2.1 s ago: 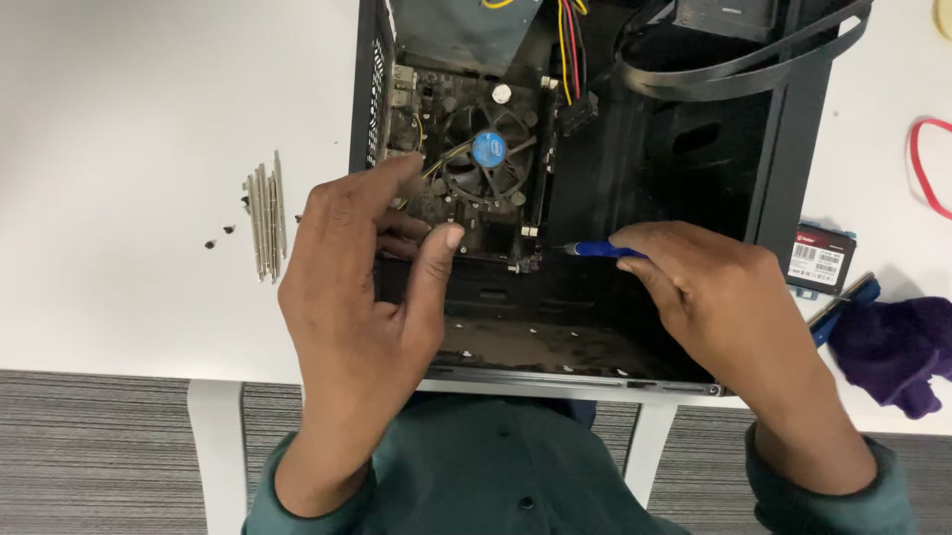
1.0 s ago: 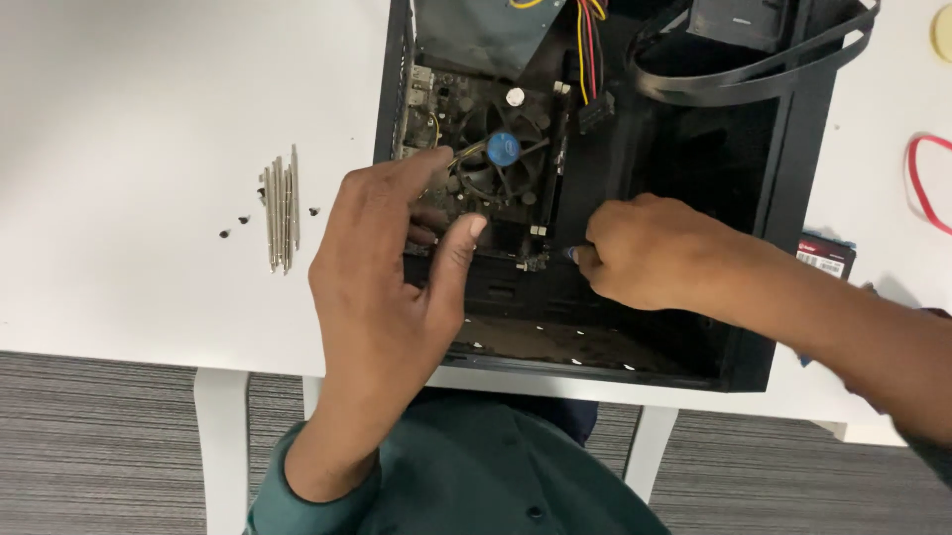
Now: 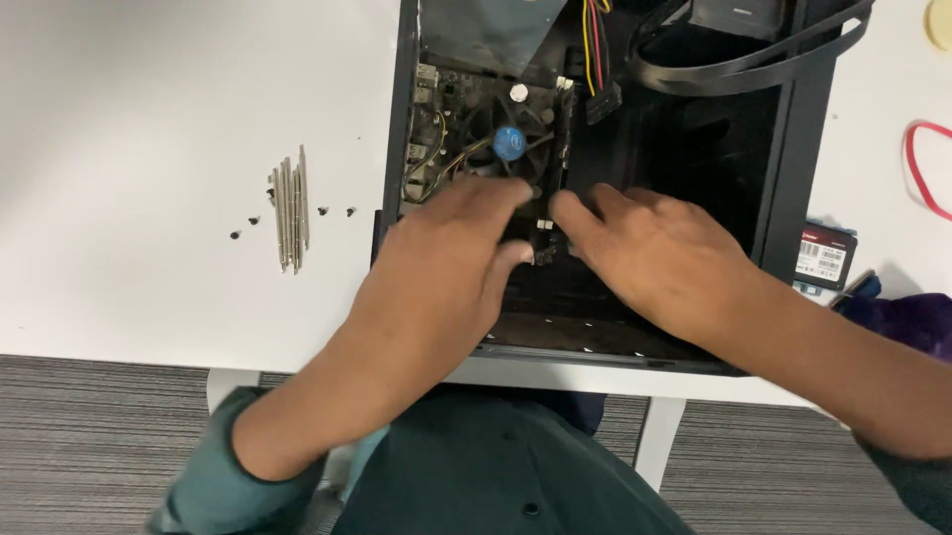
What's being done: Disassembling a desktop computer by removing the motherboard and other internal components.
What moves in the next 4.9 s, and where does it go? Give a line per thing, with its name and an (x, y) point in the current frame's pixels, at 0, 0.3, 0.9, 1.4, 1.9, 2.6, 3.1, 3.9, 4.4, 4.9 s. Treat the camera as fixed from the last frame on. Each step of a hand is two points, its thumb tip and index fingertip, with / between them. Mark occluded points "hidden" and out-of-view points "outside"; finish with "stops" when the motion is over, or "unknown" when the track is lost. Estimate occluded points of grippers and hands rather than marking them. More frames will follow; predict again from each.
blue-handled screwdriver: (573, 250) (594, 250) hidden hidden hidden hidden hidden (588, 227) (603, 223) (600, 214)
left hand: (524, 248)/(523, 193) (597, 200)/(600, 157) (604, 265)/(574, 225) (602, 285)/(577, 250) (585, 263)/(596, 243) (606, 256)/(588, 220) (581, 227)/(618, 212) (634, 201)/(653, 193) (610, 232)/(622, 209) (614, 231)/(577, 180)
right hand: (607, 243)/(588, 209) (581, 264)/(599, 191) (590, 259)/(610, 192) (586, 276)/(599, 211) (594, 273)/(595, 209) (581, 253)/(605, 202) (591, 251)/(597, 172) (592, 248)/(601, 175) (594, 242)/(622, 159) (583, 234)/(611, 175)

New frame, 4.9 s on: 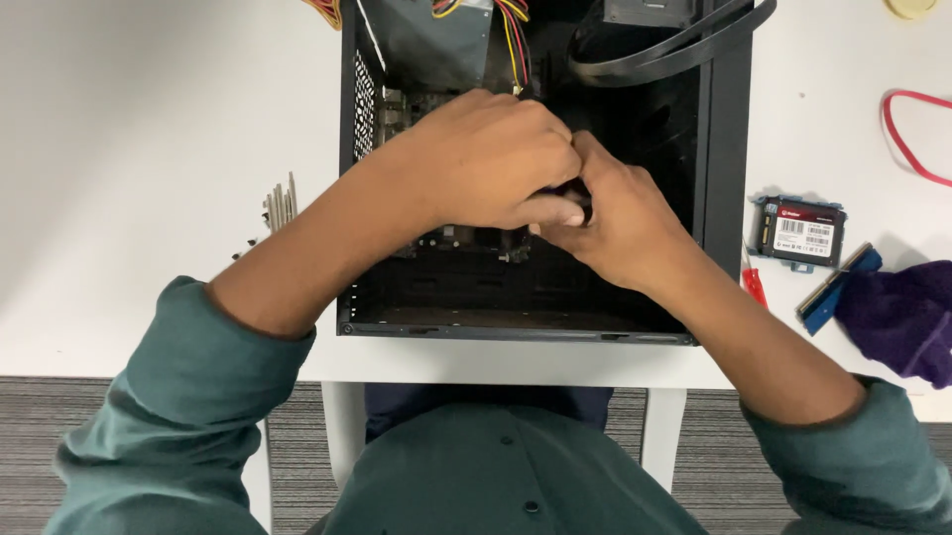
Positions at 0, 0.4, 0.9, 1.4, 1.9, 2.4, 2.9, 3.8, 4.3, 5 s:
blue-handled screwdriver: (547, 208) (559, 198) (606, 161) (634, 144) (622, 145) (612, 155) (610, 162) (558, 185) stops
left hand: (560, 222)/(521, 179) (562, 221)/(559, 186) (486, 224)/(489, 223) (540, 244)/(531, 242) (550, 248)/(544, 249) (545, 254)/(542, 256) (541, 221)/(549, 213) (529, 215)/(539, 184) (523, 219)/(536, 181) (530, 219)/(548, 167)
right hand: (536, 228)/(555, 171) (538, 230)/(557, 163) (610, 161)/(650, 106) (646, 145)/(714, 91) (635, 141)/(701, 95) (617, 143)/(663, 101) (616, 148)/(633, 107) (554, 192)/(560, 162) stops

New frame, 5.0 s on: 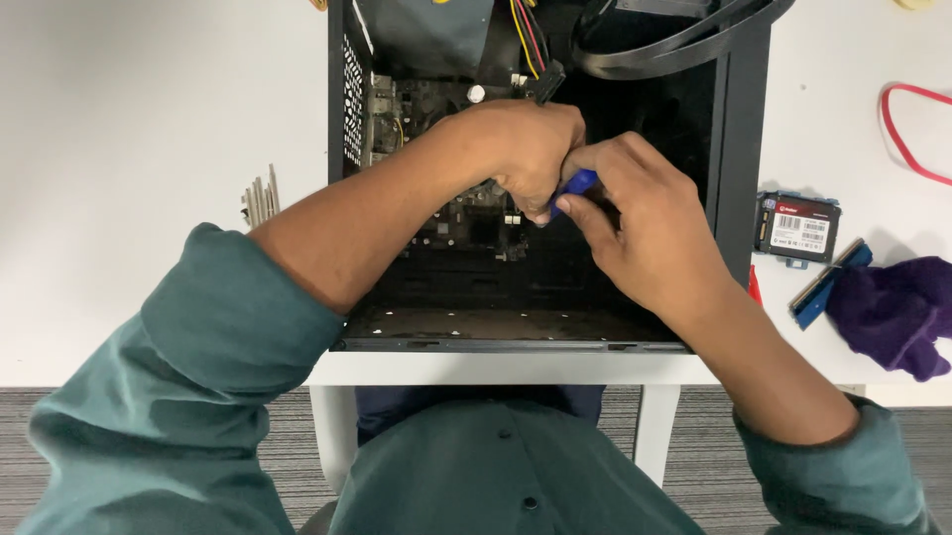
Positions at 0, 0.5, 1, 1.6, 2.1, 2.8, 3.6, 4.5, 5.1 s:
blue-handled screwdriver: (564, 195) (567, 192) (579, 196) (578, 193) (572, 204) (602, 191) hidden (915, 275) (918, 234)
left hand: (534, 227)/(552, 173) (538, 230)/(554, 174) (551, 229)/(562, 171) (549, 227)/(560, 171) (515, 217)/(535, 190) (536, 209)/(555, 181) (767, 231)/(762, 221) (799, 199)/(817, 188) outside
right hand: (563, 203)/(570, 176) (553, 209)/(570, 181) (569, 202)/(589, 158) (574, 200)/(587, 163) (601, 184)/(607, 143) (634, 172)/(651, 121) unknown

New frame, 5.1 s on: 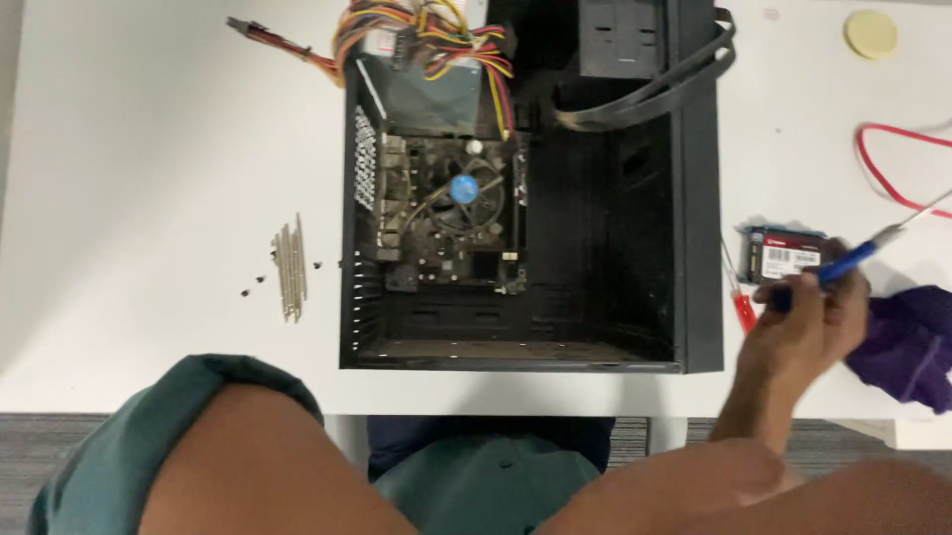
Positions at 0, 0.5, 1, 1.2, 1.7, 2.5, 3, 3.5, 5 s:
blue-handled screwdriver: (866, 250) (685, 239) (431, 255) (394, 266) (389, 269) (396, 265) (394, 267) (384, 250) hidden
left hand: (828, 462)/(855, 379) (517, 310)/(536, 268) (312, 280)/(297, 248) (312, 277)/(308, 250) (312, 274)/(315, 254) (314, 276)/(322, 256) (313, 274)/(318, 257) (316, 274)/(321, 260) (350, 271)/(350, 245)
right hand: (802, 279)/(811, 258) (720, 279)/(737, 273) (441, 266)/(443, 243) (401, 282)/(402, 256) (398, 288)/(399, 262) (403, 280)/(404, 259) (403, 281)/(403, 260) (375, 269)/(413, 244) (386, 277)/(370, 252)

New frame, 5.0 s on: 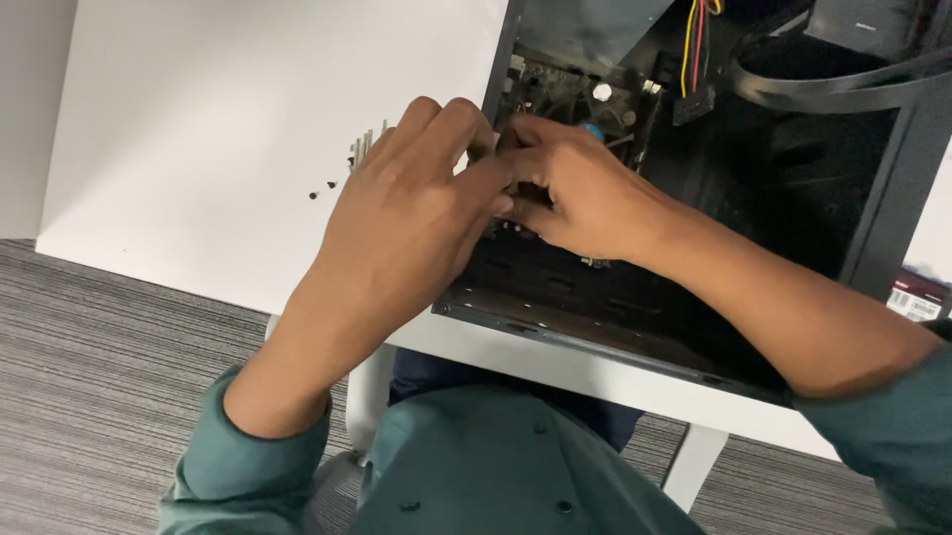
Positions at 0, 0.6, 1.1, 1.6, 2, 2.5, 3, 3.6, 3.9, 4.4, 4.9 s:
blue-handled screwdriver: hidden hidden hidden hidden hidden (504, 177) (507, 178) (515, 173) (519, 170) (528, 154) (510, 178)
left hand: (502, 208)/(516, 177) (489, 189)/(513, 159) (503, 212)/(515, 176) (499, 191)/(495, 165) (497, 202)/(516, 167) (506, 205)/(518, 154) (507, 199)/(517, 148) (498, 185)/(513, 155) (519, 181)/(516, 144) (501, 181)/(493, 144) (491, 212)/(477, 183)
right hand: (505, 219)/(494, 186) (491, 207)/(490, 116) (491, 213)/(483, 134) (494, 214)/(485, 117) (499, 207)/(505, 118) (495, 202)/(508, 121) (504, 201)/(508, 118) (507, 198)/(504, 105) (505, 203)/(495, 129) (527, 179)/(511, 132) (503, 201)/(497, 168)

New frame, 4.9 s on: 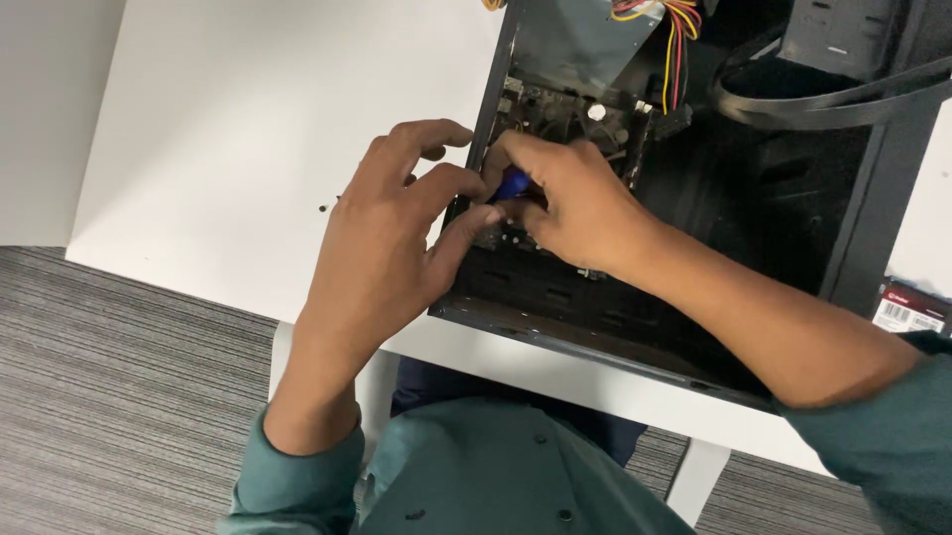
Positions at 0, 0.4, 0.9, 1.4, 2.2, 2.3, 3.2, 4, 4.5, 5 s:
blue-handled screwdriver: (509, 187) (511, 187) (560, 165) (803, 216) (845, 313) (854, 313) (858, 319) (854, 316) outside outside
left hand: (490, 216)/(477, 190) (487, 222)/(475, 189) (510, 190)/(535, 156) (531, 247)/(525, 250) (505, 240)/(498, 236) (502, 242)/(495, 237) (497, 239)/(494, 237) (497, 239)/(496, 236) (947, 363)/(950, 361) (812, 311)/(832, 309)
right hand: (505, 210)/(498, 179) (528, 205)/(501, 177) (550, 183)/(558, 149) (815, 210)/(837, 188) (884, 315)/(940, 332) (888, 312)/(945, 327) (894, 322)/(944, 333) (888, 317)/(942, 333) outside outside

